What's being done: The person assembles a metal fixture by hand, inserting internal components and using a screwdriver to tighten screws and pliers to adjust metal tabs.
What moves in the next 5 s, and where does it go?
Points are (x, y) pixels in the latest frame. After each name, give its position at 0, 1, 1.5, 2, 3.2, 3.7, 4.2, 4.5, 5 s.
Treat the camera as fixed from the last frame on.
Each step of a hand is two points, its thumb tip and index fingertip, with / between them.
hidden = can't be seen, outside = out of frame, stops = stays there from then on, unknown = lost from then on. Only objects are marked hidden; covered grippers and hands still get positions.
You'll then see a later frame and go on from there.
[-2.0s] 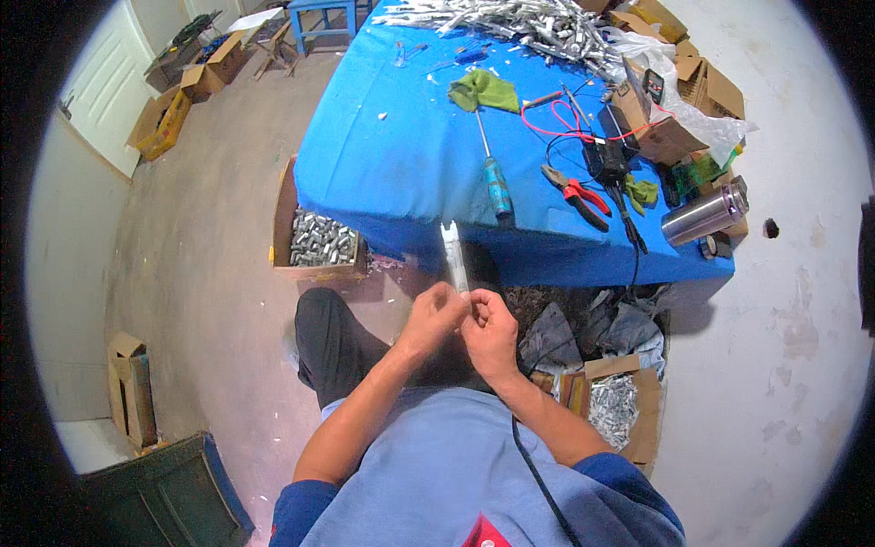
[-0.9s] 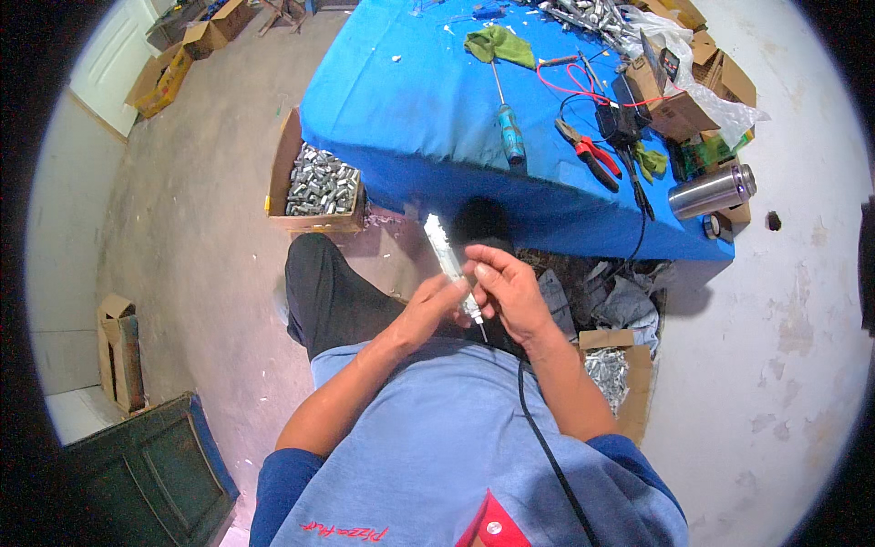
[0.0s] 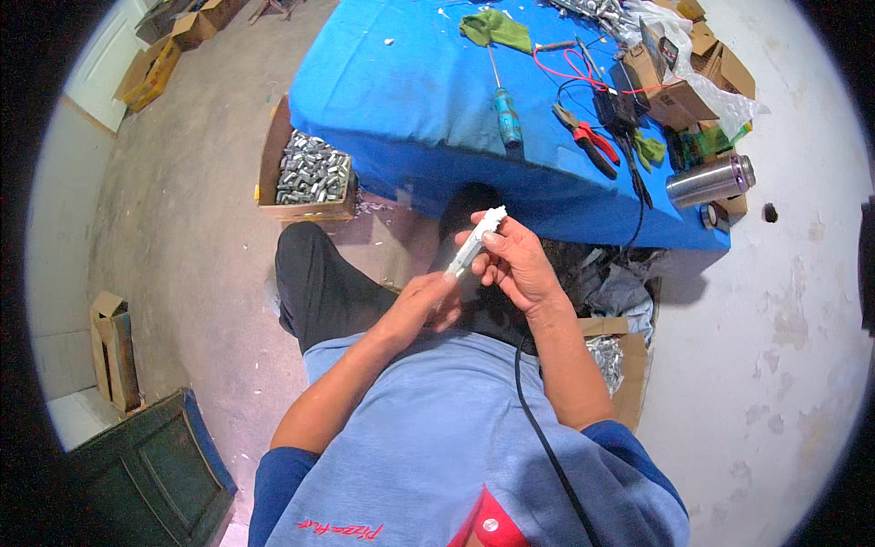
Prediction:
left hand: (452, 274)/(456, 301) (439, 259)/(447, 289) (441, 265)/(445, 292) (453, 273)/(449, 292) (428, 258)/(436, 299) (429, 259)/(434, 300) (424, 258)/(432, 298) (442, 271)/(437, 297) (457, 281)/(449, 295)
right hand: (490, 232)/(476, 218) (487, 227)/(474, 212) (493, 227)/(476, 212) (504, 212)/(481, 211) (491, 209)/(481, 221) (492, 214)/(482, 222) (488, 212)/(479, 219) (494, 213)/(476, 208) (497, 213)/(478, 202)

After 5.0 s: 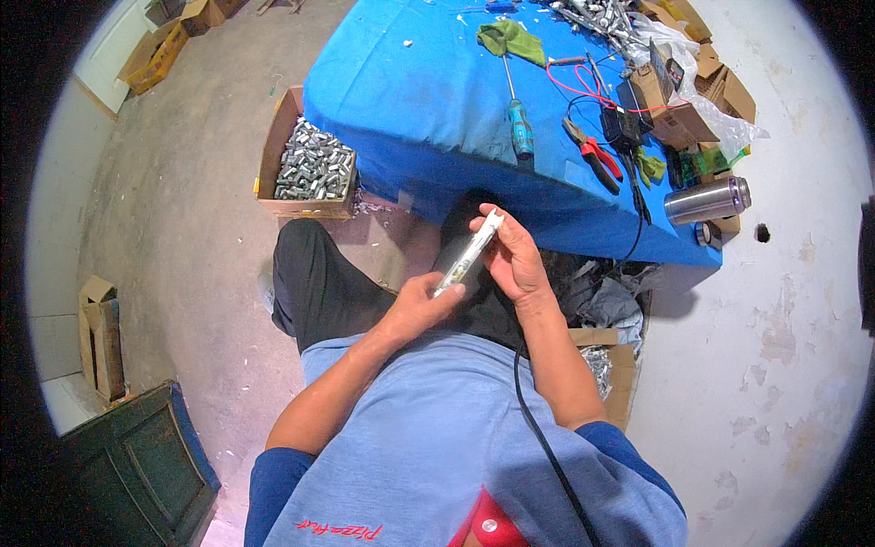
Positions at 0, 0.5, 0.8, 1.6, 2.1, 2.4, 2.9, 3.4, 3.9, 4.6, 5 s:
right hand: (505, 221)/(485, 210) (494, 220)/(478, 215) (488, 221)/(476, 216) (476, 239)/(465, 218) (475, 235)/(470, 224) (475, 235)/(469, 227) (473, 239)/(465, 230) (473, 238)/(465, 226) (476, 236)/(466, 227) (475, 235)/(468, 219) (475, 235)/(467, 216)

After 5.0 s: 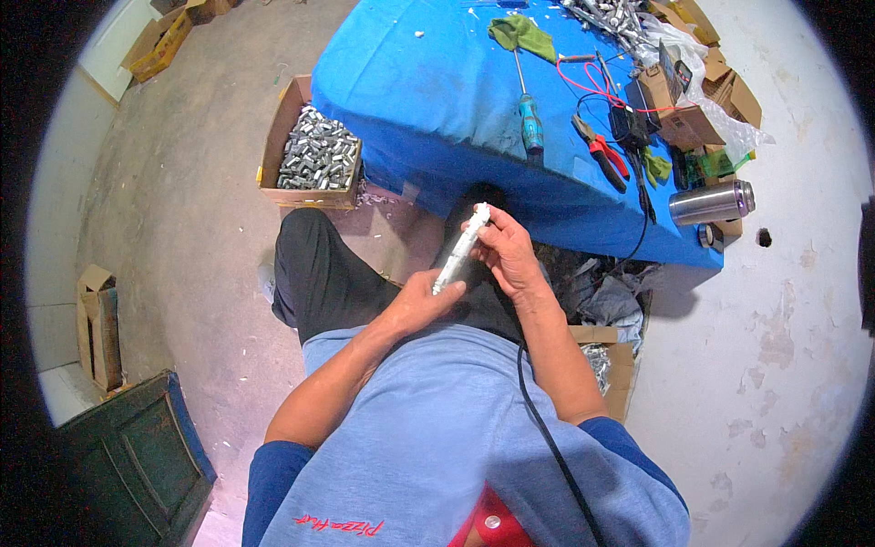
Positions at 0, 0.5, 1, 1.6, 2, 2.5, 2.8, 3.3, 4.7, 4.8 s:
white and silver elongated fixture: (461, 250) (462, 253) (463, 254) (462, 251) (460, 253) (458, 257) (466, 269) (480, 307) (475, 297) (475, 296)
left hand: (463, 287)/(454, 298) (466, 289)/(453, 297) (467, 288)/(455, 299) (464, 287)/(453, 301) (465, 285)/(452, 301) (460, 287)/(453, 296) (462, 295)/(453, 294) (468, 326)/(455, 316) (467, 320)/(452, 324) (468, 319)/(453, 323)
right hand: (482, 228)/(474, 209) (485, 226)/(474, 209) (487, 226)/(475, 207) (488, 229)/(477, 208) (484, 223)/(472, 213) (480, 233)/(478, 224) (485, 267)/(487, 244) (486, 333)/(503, 307) (454, 260)/(472, 307) (453, 258)/(473, 305)

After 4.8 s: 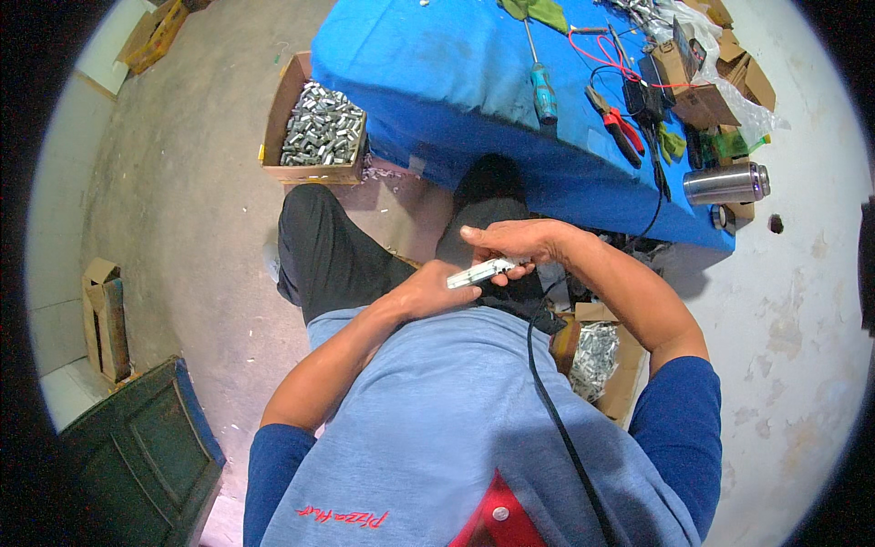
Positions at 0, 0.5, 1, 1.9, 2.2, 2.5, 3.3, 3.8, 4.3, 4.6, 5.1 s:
white and silver elongated fixture: (485, 271) (486, 272) (482, 278) (480, 265) (484, 253) (467, 174) (455, 97) (459, 88) (457, 86) (453, 85) (448, 82)
teal-handled screwdriver: (537, 71) (537, 71) (537, 71) (537, 71) (537, 71) (537, 71) (558, 123) (550, 155) (552, 147) (551, 143) (541, 144)
left hand: (478, 295)/(462, 299) (478, 294)/(462, 294) (471, 297)/(453, 293) (472, 284)/(452, 279) (481, 276)/(471, 274) (465, 202)/(452, 220) (460, 122)/(444, 137) (466, 115)/(450, 128) stops
right hand: (463, 231)/(483, 281) (461, 236)/(487, 283) (462, 245)/(483, 289) (483, 233)/(507, 269) (486, 210)/(526, 241) (521, 96)/(535, 110) (588, 165)/(585, 142) (590, 202)/(585, 169) (593, 189)/(585, 158) (593, 184)/(581, 154) (578, 181)/(569, 151)

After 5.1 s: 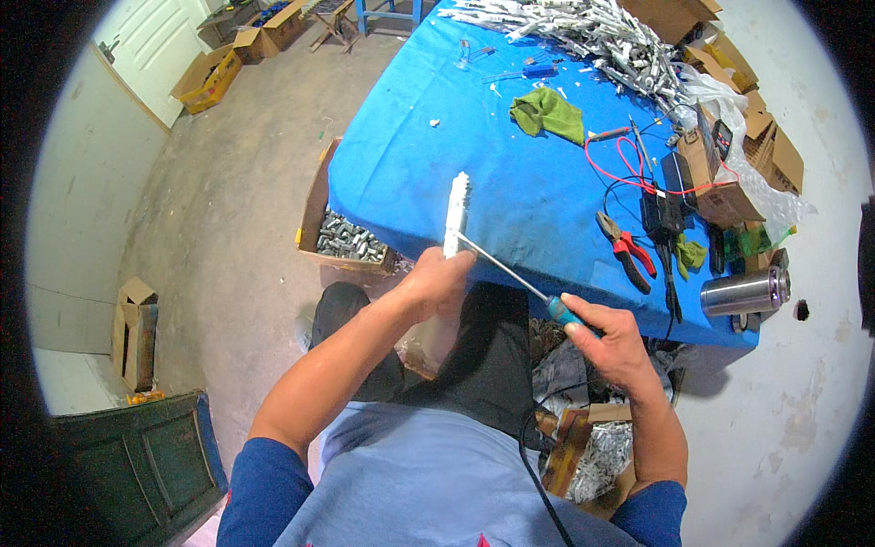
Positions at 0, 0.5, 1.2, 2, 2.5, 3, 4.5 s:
teal-handled screwdriver: (536, 291) (529, 294) (520, 293) (518, 290) (517, 295) (515, 285) (513, 284)
right hand: (570, 328)/(565, 295) (562, 330)/(559, 301) (547, 330)/(545, 306) (542, 325)/(538, 293) (538, 334)/(534, 302) (539, 321)/(531, 295) (534, 316)/(533, 290)

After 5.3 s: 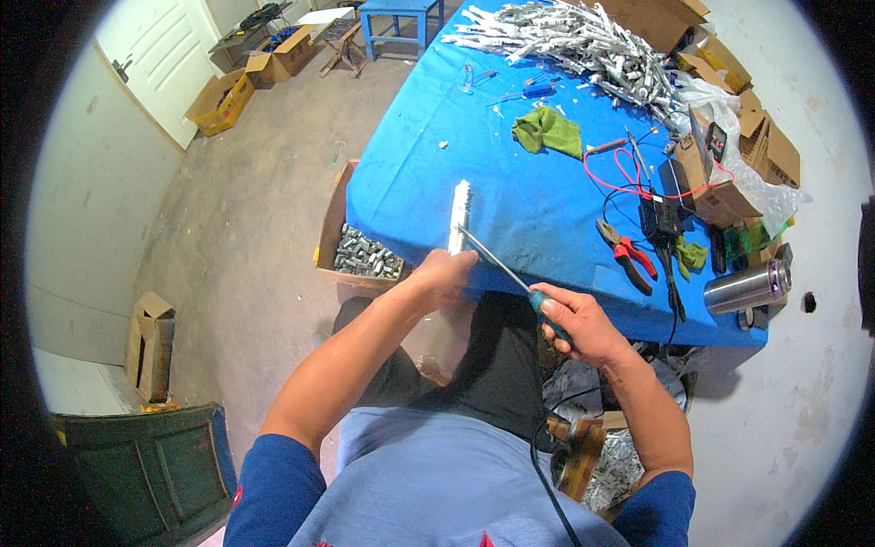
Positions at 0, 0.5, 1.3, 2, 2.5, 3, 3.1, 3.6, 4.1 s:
left hand: (477, 252)/(458, 268) (475, 254)/(456, 272) (469, 238)/(457, 268) (460, 235)/(456, 270) (450, 233)/(456, 271) (454, 233)/(455, 273) stops

